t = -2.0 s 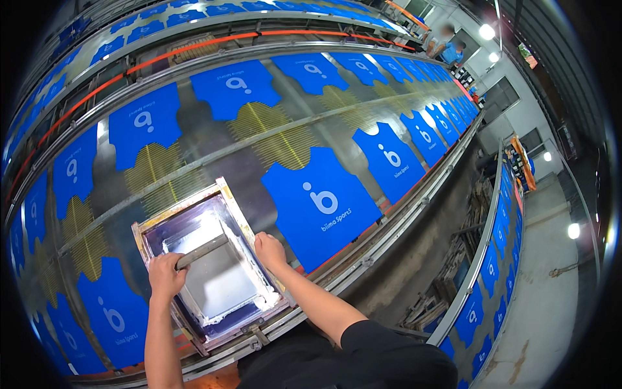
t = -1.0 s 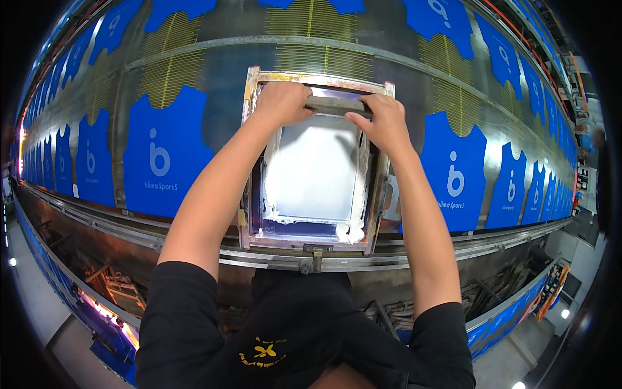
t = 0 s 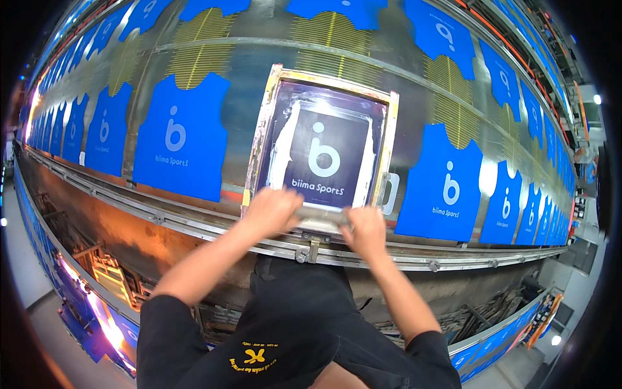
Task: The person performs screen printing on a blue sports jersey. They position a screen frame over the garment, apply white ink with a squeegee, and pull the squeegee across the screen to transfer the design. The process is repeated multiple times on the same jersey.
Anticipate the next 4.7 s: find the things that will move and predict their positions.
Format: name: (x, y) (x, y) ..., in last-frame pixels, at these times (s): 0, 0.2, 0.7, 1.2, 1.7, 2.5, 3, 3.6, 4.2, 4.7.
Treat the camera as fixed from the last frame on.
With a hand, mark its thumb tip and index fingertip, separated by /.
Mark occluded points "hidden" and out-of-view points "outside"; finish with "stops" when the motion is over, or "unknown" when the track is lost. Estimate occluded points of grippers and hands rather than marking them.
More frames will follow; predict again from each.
screen printing frame: (323, 153) (323, 153) (323, 153) (323, 153) (323, 153) (323, 153) (328, 158) (276, 147) (187, 136) (196, 137)
squeegee: (319, 216) (340, 121) (319, 206) (340, 106) (315, 217) (338, 153) (336, 132) (265, 215) (169, 180) (193, 89)
left hand: (297, 220)/(294, 207) (323, 133)/(316, 119) (296, 208)/(299, 198) (330, 114)/(319, 103) (298, 220)/(293, 211) (321, 165)/(315, 145) (319, 138)/(318, 128) (242, 220)/(255, 204) (152, 187)/(159, 172) (179, 96)/(181, 92)
right hand: (339, 227)/(347, 216) (359, 140)/(374, 133) (342, 216)/(345, 203) (355, 115)/(371, 110) (335, 225)/(343, 215) (406, 166)/(407, 168) (402, 173)/(405, 171) (372, 151)/(374, 149) (235, 143)/(244, 143) (232, 144)/(249, 144)

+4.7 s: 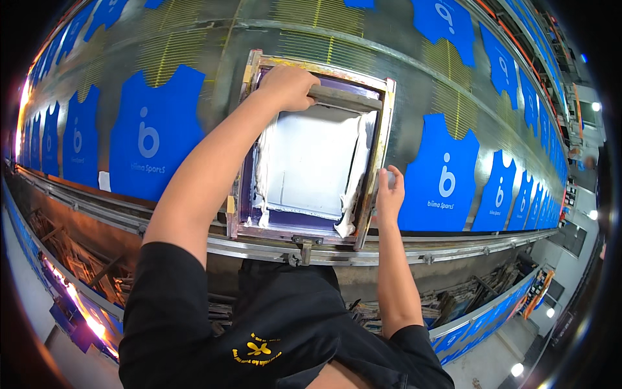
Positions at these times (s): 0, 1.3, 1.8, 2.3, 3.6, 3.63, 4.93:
screen printing frame: (313, 151) (312, 152) (312, 152) (312, 152) (312, 152) (312, 152) (167, 136)
squeegee: (335, 98) (311, 188) (317, 157) (329, 97) (334, 118) (335, 113) (159, 203)
left hand: (313, 103)/(310, 96) (299, 199)/(288, 183) (301, 160)/(293, 150) (319, 113)/(304, 99) (316, 130)/(310, 112) (316, 126)/(311, 109) (145, 209)/(148, 196)
right hand: (382, 169)/(390, 167) (331, 201)/(341, 194) (339, 166)/(346, 156) (346, 112)/(364, 107) (395, 170)/(394, 171) (393, 172)/(391, 174) (228, 144)/(234, 142)

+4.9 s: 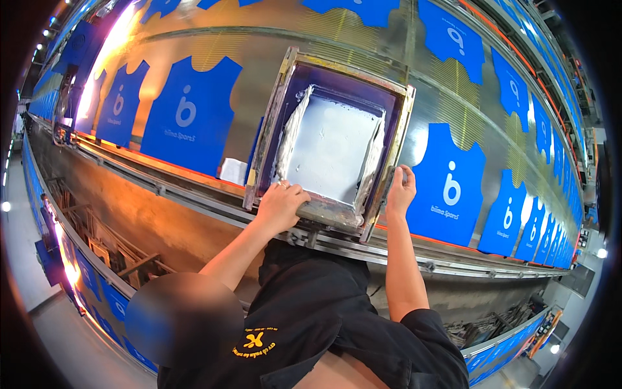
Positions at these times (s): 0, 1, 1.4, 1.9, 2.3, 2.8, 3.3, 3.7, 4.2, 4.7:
squeegee: (323, 209) (275, 141) (296, 154) (347, 106) (355, 96) (349, 90) (376, 98) (358, 98) (335, 88) (336, 108)
left hand: (297, 212)/(309, 199) (275, 161)/(262, 157) (293, 173)/(281, 169) (325, 109)/(331, 102) (335, 104)/(336, 96) (170, 190)/(174, 186) (91, 204)/(101, 191) (84, 190)/(97, 186) (287, 107)/(283, 72) (321, 115)/(313, 106)
right hand: (400, 169)/(400, 168) (386, 160)/(396, 156) (386, 164)/(395, 159) (388, 171)/(397, 166) (373, 115)/(384, 99) (367, 103)/(374, 97) (392, 111)/(396, 97) (379, 113)/(385, 99) (362, 101)/(369, 93) (355, 121)/(362, 117)

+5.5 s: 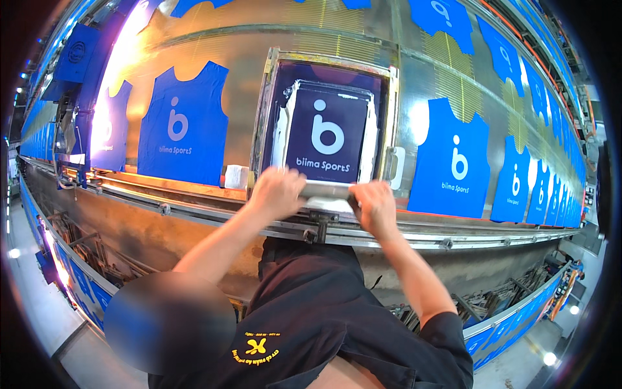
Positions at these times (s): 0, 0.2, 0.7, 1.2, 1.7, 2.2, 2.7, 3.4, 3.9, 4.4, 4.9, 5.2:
screen printing frame: (327, 134) (327, 134) (327, 134) (327, 134) (327, 134) (327, 134) (332, 135) (212, 123) (204, 127) (186, 126) stops
squeegee: (324, 192) (336, 101) (320, 185) (337, 95) (314, 179) (347, 95) (325, 173) (196, 182) (179, 117) (193, 82) (176, 175) (172, 200)
left hand: (303, 200)/(299, 184) (322, 115)/(309, 101) (301, 186)/(298, 174) (323, 103)/(314, 95) (304, 194)/(292, 178) (331, 107)/(325, 92) (306, 181)/(312, 167) (180, 190)/(188, 175) (168, 123)/(170, 117) (183, 91)/(182, 84) (166, 177)/(169, 166) (159, 204)/(163, 188)
right hand: (351, 199)/(353, 192) (359, 115)/(365, 106) (348, 184)/(350, 176) (353, 107)/(364, 99) (328, 188)/(343, 182) (410, 146)/(413, 146) (409, 137)/(408, 139) (276, 122)/(280, 124) (242, 126)/(251, 128) (201, 85)/(212, 72) (194, 180)/(189, 170) (190, 209)/(184, 196)

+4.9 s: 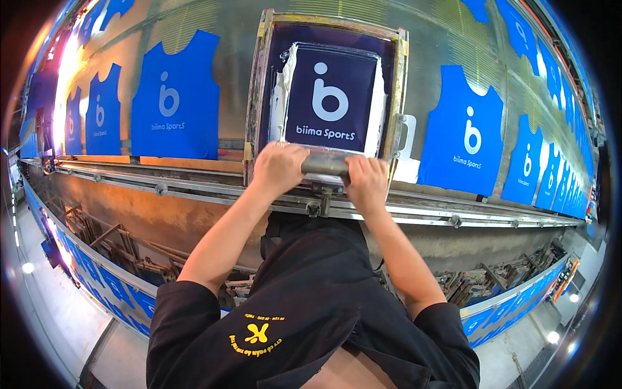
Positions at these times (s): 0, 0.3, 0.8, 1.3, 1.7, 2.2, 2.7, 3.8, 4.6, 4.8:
screen printing frame: (328, 102) (328, 102) (328, 102) (328, 102) (328, 102) (328, 102) (328, 102) (200, 93) (182, 98) (182, 98)
squeegee: (322, 165) (319, 198) (344, 47) (335, 108) (336, 96) (330, 148) (347, 50) (190, 158) (183, 54) (181, 51)
left hand: (299, 166)/(305, 152) (293, 203)/(302, 182) (331, 57)/(317, 46) (323, 119)/(308, 103) (323, 104)/(310, 93) (316, 165)/(307, 148) (328, 62)/(325, 48) (176, 164)/(176, 153) (172, 61)/(172, 52) (173, 62)/(169, 56)
right hand: (349, 171)/(349, 160) (346, 207)/(344, 193) (360, 59)/(372, 52) (352, 120)/(365, 111) (355, 105)/(365, 97) (344, 156)/(360, 145) (410, 117)/(412, 116) (271, 92)/(277, 91) (228, 84)/(247, 82) (187, 55)/(200, 41)

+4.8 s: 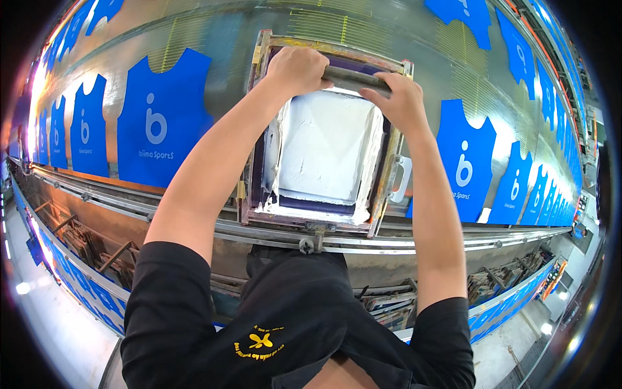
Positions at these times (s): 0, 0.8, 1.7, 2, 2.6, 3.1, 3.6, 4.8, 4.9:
screen printing frame: (326, 136) (326, 136) (326, 136) (326, 136) (326, 136) (326, 136) (328, 137) (179, 125) (180, 126)
squeegee: (347, 79) (313, 233) (321, 180) (347, 73) (321, 187) (351, 95) (320, 182) (163, 96) (164, 89)
left hand: (328, 87)/(315, 74) (285, 237)/(293, 223) (310, 186)/(295, 172) (333, 88)/(318, 76) (310, 205)/(297, 184) (330, 108)/(325, 89) (301, 190)/(307, 174) (152, 109)/(151, 99) (154, 97)/(152, 87)
right hand: (368, 93)/(381, 82) (337, 239)/(339, 230) (339, 188)/(353, 179) (362, 89)/(377, 82) (333, 201)/(352, 192) (411, 149)/(412, 150) (414, 144)/(414, 143) (228, 133)/(238, 134) (228, 134)/(239, 136)

